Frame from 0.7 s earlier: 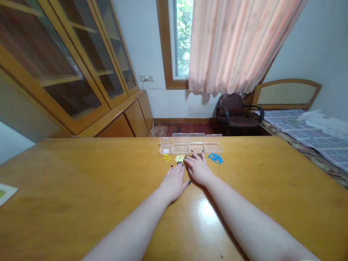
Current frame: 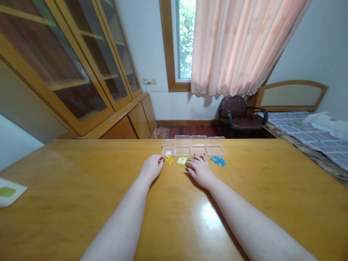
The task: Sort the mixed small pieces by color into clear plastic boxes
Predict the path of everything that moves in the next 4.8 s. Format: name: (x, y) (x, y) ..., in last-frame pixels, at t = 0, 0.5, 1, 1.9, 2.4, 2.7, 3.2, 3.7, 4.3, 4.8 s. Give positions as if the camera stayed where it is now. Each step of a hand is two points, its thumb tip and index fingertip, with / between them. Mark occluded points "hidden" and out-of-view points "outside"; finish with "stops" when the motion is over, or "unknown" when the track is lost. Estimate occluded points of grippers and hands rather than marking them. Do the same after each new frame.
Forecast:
left hand: (162, 162)/(165, 159) (162, 162)/(164, 158) (163, 162)/(165, 160) (163, 163)/(163, 162) (163, 164)/(164, 164) (164, 164)/(163, 163) (163, 164)/(165, 161) (163, 164)/(164, 163) (163, 159)/(164, 159) (165, 153)/(167, 151)

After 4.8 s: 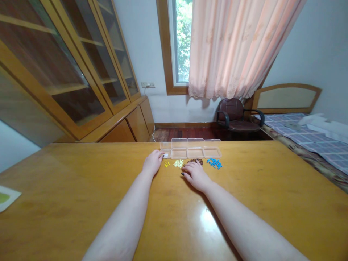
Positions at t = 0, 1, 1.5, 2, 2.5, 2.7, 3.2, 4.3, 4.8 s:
left hand: (162, 156)/(164, 154) (162, 163)/(165, 163) (163, 161)/(163, 162) (165, 159)/(167, 159) (164, 162)/(165, 164) (164, 161)/(164, 163) (165, 158)/(166, 158) (163, 155)/(164, 155) (166, 162)/(168, 163)

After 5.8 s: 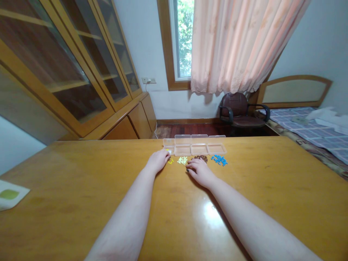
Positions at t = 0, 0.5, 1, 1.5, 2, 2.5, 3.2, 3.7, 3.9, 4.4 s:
bunch of small yellow pieces: (170, 161) (170, 161) (170, 162) (170, 162) (167, 151) stops
left hand: (169, 156)/(169, 158) (170, 157)/(172, 157) (171, 159)/(172, 159) (166, 155)/(168, 154) (168, 162)/(168, 163) (165, 151)/(166, 151) (168, 161)/(168, 162) (169, 163)/(168, 163) (168, 163)/(169, 163) (169, 163)/(170, 164)
right hand: (188, 171)/(185, 169) (188, 171)/(186, 169) (187, 171)/(185, 169) (188, 171)/(185, 170) (187, 171)/(185, 170) (198, 160)/(197, 160) (198, 162)/(196, 162) (199, 161)/(196, 163) stops

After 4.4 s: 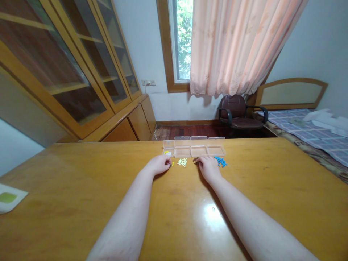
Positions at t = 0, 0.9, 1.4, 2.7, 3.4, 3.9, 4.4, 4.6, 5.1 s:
left hand: (169, 165)/(170, 166) (168, 165)/(168, 165) (169, 164)/(169, 166) (176, 160)/(178, 160) (171, 168)/(172, 169) (166, 153)/(167, 153) (169, 159)/(173, 158) (166, 161)/(170, 160) (169, 161)/(169, 163)
right hand: (200, 162)/(197, 163) (195, 165)/(193, 164) (179, 166)/(178, 165) (179, 158)/(177, 158) (180, 157)/(179, 157) (174, 163)/(175, 164) (177, 160)/(177, 162) (178, 161)/(177, 162) (176, 163)/(176, 164)

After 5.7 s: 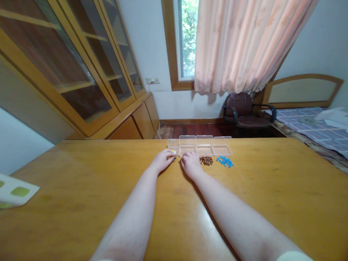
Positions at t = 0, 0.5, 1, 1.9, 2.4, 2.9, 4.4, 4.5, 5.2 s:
small clear plastic box with white label: (173, 148) (173, 148) (173, 148) (173, 148) (173, 148) (165, 147) (162, 151) stops
left hand: (174, 157)/(177, 156) (179, 161)/(181, 161) (178, 160)/(180, 161) (170, 152)/(171, 151) (177, 159)/(179, 150) (176, 159)/(169, 149) (179, 161)/(181, 152) (178, 160)/(180, 152) (184, 165)/(187, 157)
right hand: (181, 160)/(181, 161) (180, 161)/(181, 161) (181, 160)/(180, 161) (183, 158)/(179, 156) (186, 155)/(183, 153) (189, 153)/(185, 151) (194, 155)/(190, 153) (195, 155)/(191, 153) (196, 161)/(193, 157)

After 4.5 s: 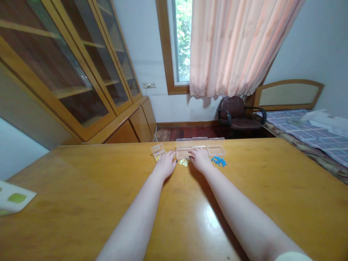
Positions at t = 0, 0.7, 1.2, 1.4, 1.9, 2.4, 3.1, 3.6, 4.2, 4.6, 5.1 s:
larger clear hinged plastic box: (184, 149) (184, 150) (183, 155) (184, 158) (184, 162) stops
pile of small pale green pieces: (184, 162) (185, 163) (185, 169) (185, 172) (184, 177) stops
left hand: (176, 162)/(177, 154) (181, 166)/(184, 158) (179, 166)/(182, 164) (180, 168)/(183, 165) (176, 172)/(178, 170) (177, 170)/(178, 171) (178, 175)/(180, 176) (177, 169)/(178, 169) (174, 174)/(178, 174) (173, 176)/(176, 177) (174, 177)/(173, 178)
right hand: (191, 157)/(188, 155) (193, 162)/(190, 158) (190, 163)/(192, 168) (190, 165)/(193, 171) (196, 170)/(195, 173) (193, 175)/(189, 174) (192, 168)/(190, 168) (191, 175)/(189, 175) stops

